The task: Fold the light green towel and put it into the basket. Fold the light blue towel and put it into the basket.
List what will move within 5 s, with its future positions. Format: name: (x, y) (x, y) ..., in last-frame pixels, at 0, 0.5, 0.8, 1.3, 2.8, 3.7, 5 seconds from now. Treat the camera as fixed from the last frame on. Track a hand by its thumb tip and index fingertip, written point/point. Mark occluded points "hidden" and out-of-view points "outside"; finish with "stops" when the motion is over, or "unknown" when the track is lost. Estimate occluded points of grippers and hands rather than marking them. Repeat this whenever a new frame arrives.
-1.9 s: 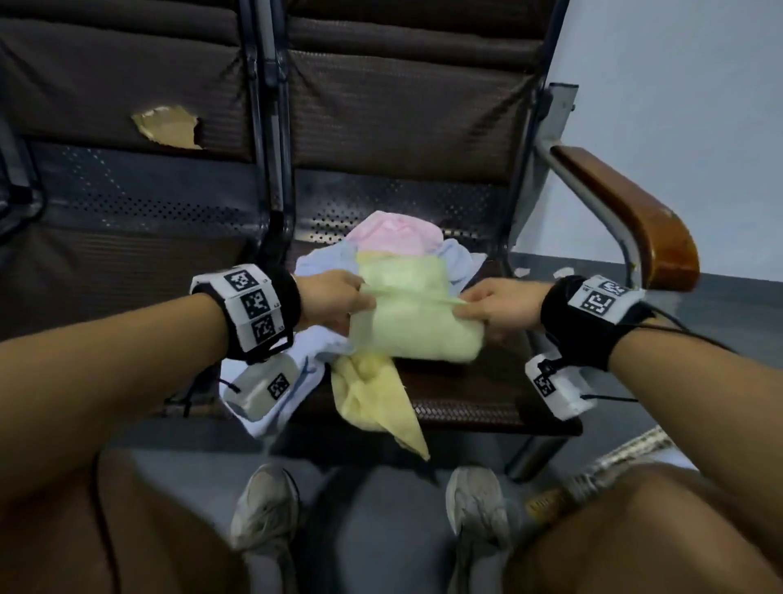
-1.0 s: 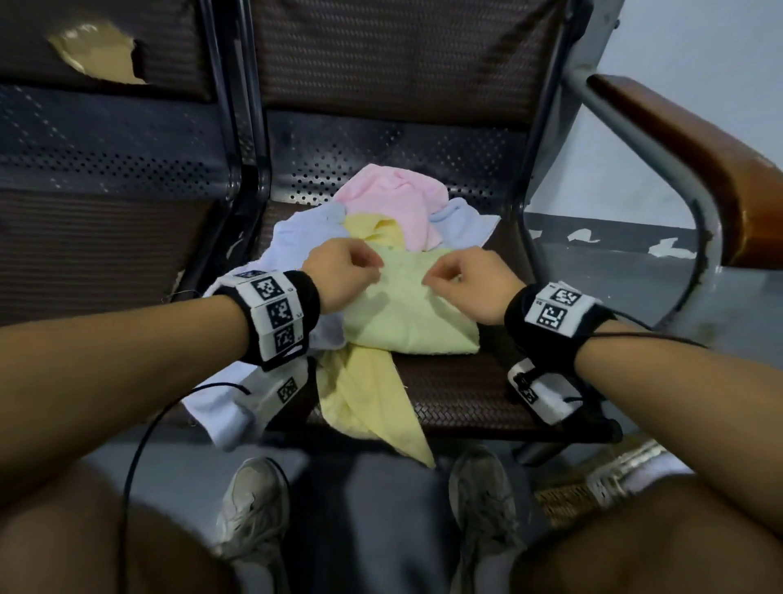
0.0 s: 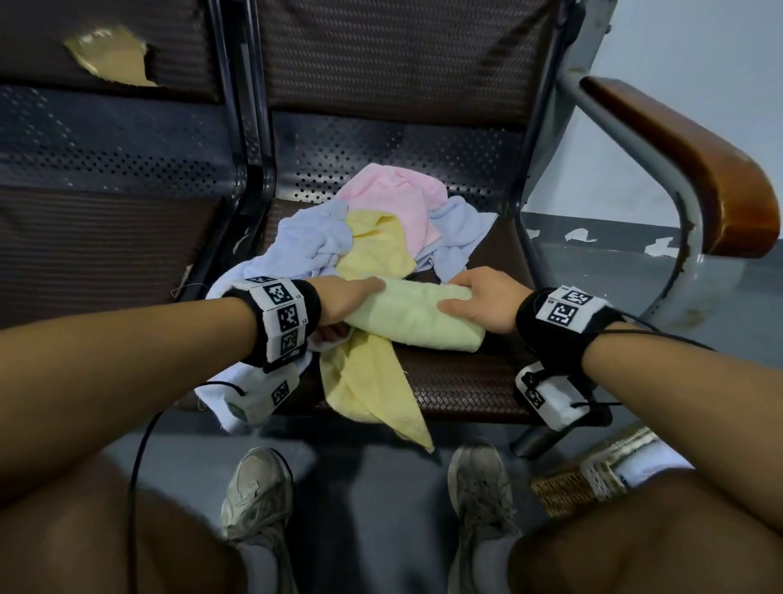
light green towel: (414, 315) (432, 306) (462, 322) (720, 415) outside hidden hidden
light blue towel: (291, 258) (291, 258) (291, 258) (291, 258) (291, 258) (326, 262) (405, 272)
left hand: (385, 281)/(352, 311) (412, 262)/(384, 272) (463, 251)/(447, 223) (687, 435)/(668, 400) (478, 282)/(482, 286) (328, 229)/(305, 249) (422, 247)/(394, 227)
right hand: (436, 304)/(442, 299) (443, 316)/(447, 291) (450, 276)/(457, 224) (733, 351)/(715, 347) (495, 278)/(486, 277) (332, 243)/(342, 263) (425, 291)/(424, 236)

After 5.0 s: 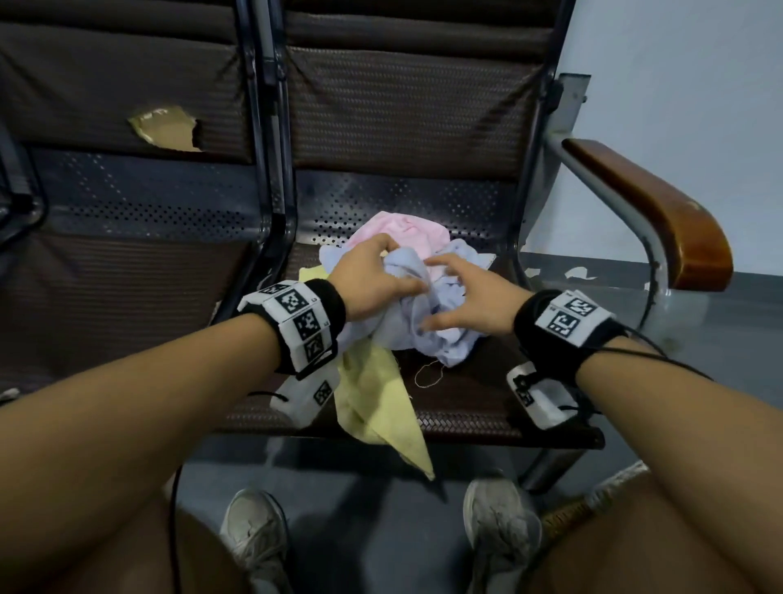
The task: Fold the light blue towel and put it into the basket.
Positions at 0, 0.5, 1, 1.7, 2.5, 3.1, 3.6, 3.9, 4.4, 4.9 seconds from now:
light blue towel: (410, 306) (414, 288) (406, 280) (409, 264) (396, 297) (397, 302) (397, 290) (401, 281) (428, 208) (422, 263)
left hand: (423, 284)/(400, 267) (372, 236)/(367, 255) (358, 214)/(376, 202) (323, 208)/(341, 195) (289, 208)/(298, 215) (308, 232)/(299, 240) (270, 211)/(291, 232) (309, 215)/(312, 209) (280, 45)/(279, 63) (432, 90)/(439, 124)
right hand: (427, 322)/(426, 274) (467, 224)/(452, 223) (465, 274)/(430, 264) (459, 218)/(444, 216) (461, 292)/(494, 300) (481, 306)/(495, 317) (489, 272)/(486, 258) (527, 247)/(519, 250) (552, 76)/(580, 134) (455, 89)/(463, 122)

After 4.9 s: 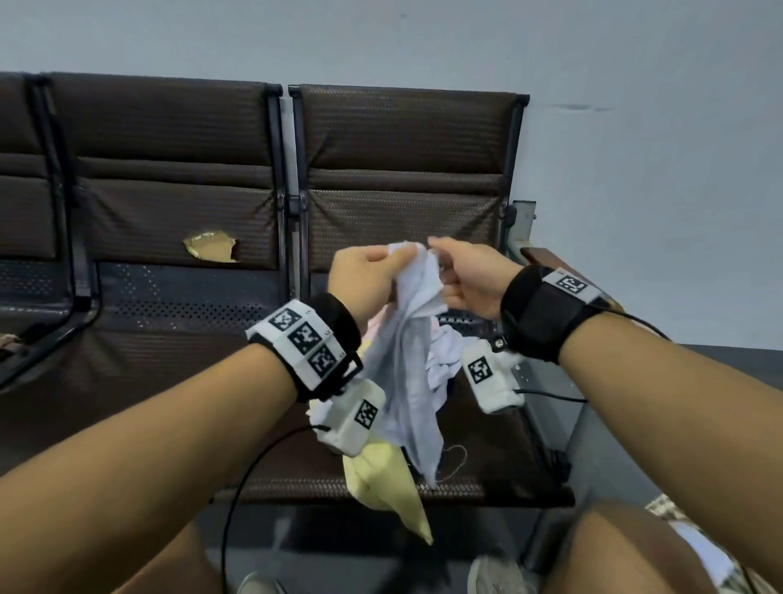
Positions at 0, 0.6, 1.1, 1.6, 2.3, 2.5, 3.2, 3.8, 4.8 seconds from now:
light blue towel: (407, 355) (429, 359) (417, 260) (404, 415) (404, 404) (401, 399) (412, 420) (402, 388) outside
left hand: (410, 248)/(416, 265) (406, 272)/(415, 270) (386, 225)/(391, 217) (360, 418)/(367, 415) (371, 378)/(369, 366) (385, 430)/(383, 401) (375, 382)/(362, 396) (398, 362)/(390, 351) outside
right hand: (425, 245)/(430, 266) (424, 273)/(432, 283) (463, 219)/(464, 225) (440, 425)/(445, 432) (433, 375)/(433, 362) (419, 437)/(421, 411) (440, 406)/(451, 416) (412, 379)/(419, 342) outside

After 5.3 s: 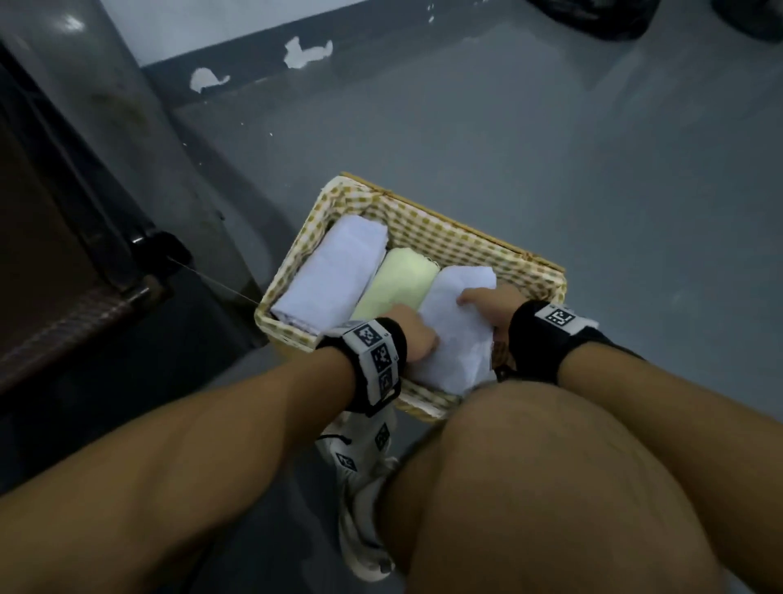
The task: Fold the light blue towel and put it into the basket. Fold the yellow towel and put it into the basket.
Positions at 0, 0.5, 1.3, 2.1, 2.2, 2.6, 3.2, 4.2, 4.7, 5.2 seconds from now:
light blue towel: (458, 328) (431, 343) hidden hidden hidden hidden hidden hidden hidden hidden
left hand: (431, 337)/(420, 341) (230, 198)/(231, 205) outside outside outside outside outside outside unknown
right hand: (459, 289)/(477, 298) (249, 171)/(268, 186) outside outside outside outside outside outside outside outside

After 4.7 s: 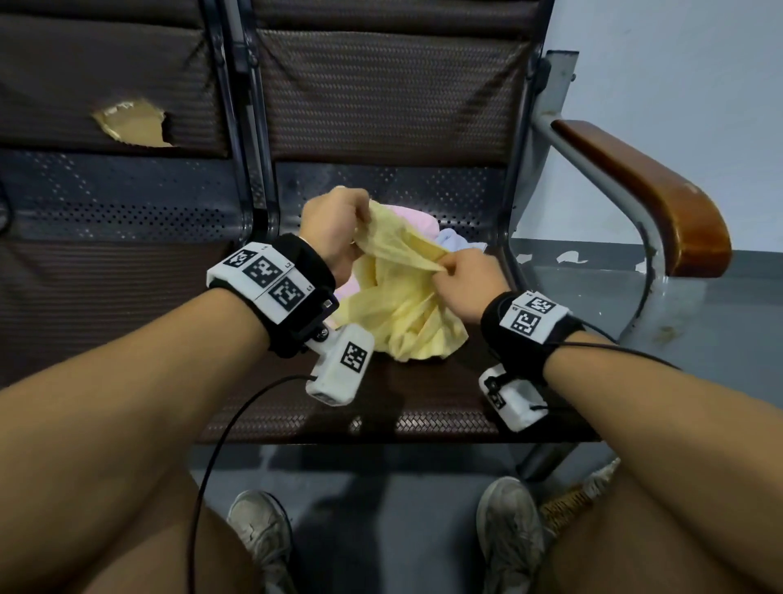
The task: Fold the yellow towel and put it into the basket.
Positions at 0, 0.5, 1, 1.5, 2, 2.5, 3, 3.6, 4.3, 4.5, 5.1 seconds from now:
yellow towel: (399, 291) (393, 296) (384, 299) (386, 289) (396, 291) (409, 308) (438, 268) (442, 271) (449, 303) (434, 192) (424, 353)
left hand: (370, 223)/(366, 215) (318, 220)/(316, 207) (333, 213)/(355, 203) (282, 222)/(298, 204) (269, 230)/(286, 217) (316, 240)/(318, 259) (306, 136)/(294, 146) (463, 107)/(458, 152) (407, 135)/(390, 126) (407, 59)/(379, 47) (374, 368)/(379, 357)
right hand: (440, 273)/(435, 285) (451, 290)/(467, 307) (410, 318)/(429, 309) (476, 273)/(483, 289) (485, 239)/(502, 263) (527, 262)/(512, 276) (555, 137)/(590, 183) (475, 84)/(459, 139) (470, 180)/(489, 181) (505, 66)/(522, 87) (471, 367)/(473, 372)

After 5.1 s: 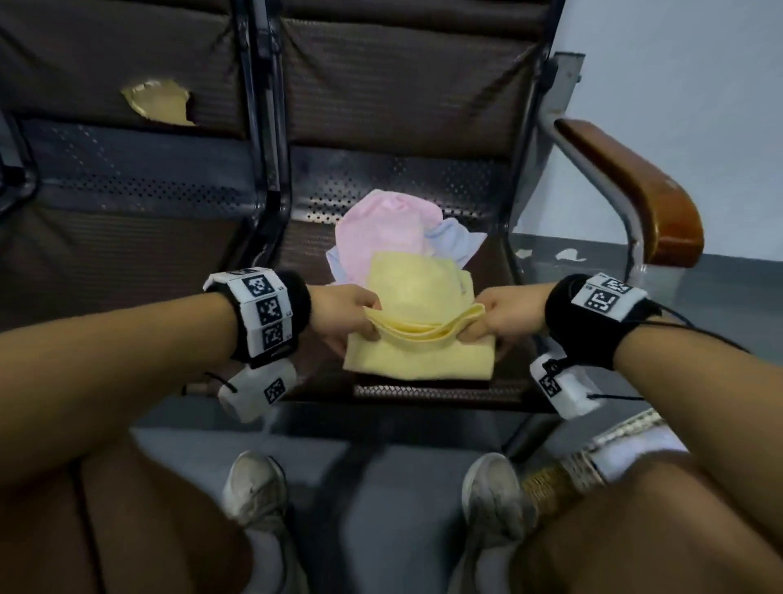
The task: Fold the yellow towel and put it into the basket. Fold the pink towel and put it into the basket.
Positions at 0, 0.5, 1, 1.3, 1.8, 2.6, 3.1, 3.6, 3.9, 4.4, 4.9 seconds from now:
yellow towel: (420, 321) (418, 304) (418, 313) (424, 321) (427, 328) (507, 317) (662, 469) (635, 470) (627, 474) (627, 474) hidden
pink towel: (384, 229) (384, 229) (384, 229) (384, 229) (384, 229) (384, 229) (384, 229) (384, 229) (384, 229) (384, 229) (384, 246)
left hand: (374, 336)/(379, 326) (383, 262)/(381, 252) (375, 349)/(385, 315) (376, 304)/(374, 301) (392, 299)/(373, 320) (520, 360)/(509, 329) (670, 486)/(650, 452) (631, 478)/(617, 453) (647, 426)/(634, 418) (395, 308)/(391, 292) (360, 306)/(350, 318)
right hand: (462, 339)/(464, 342) (461, 273)/(463, 276) (446, 346)/(438, 318) (459, 303)/(463, 312) (442, 315)/(464, 321) (546, 277)/(537, 271) (727, 455)/(720, 453) (671, 447)/(688, 437) (646, 404)/(638, 405) (437, 301)/(433, 293) (413, 307)/(408, 278)

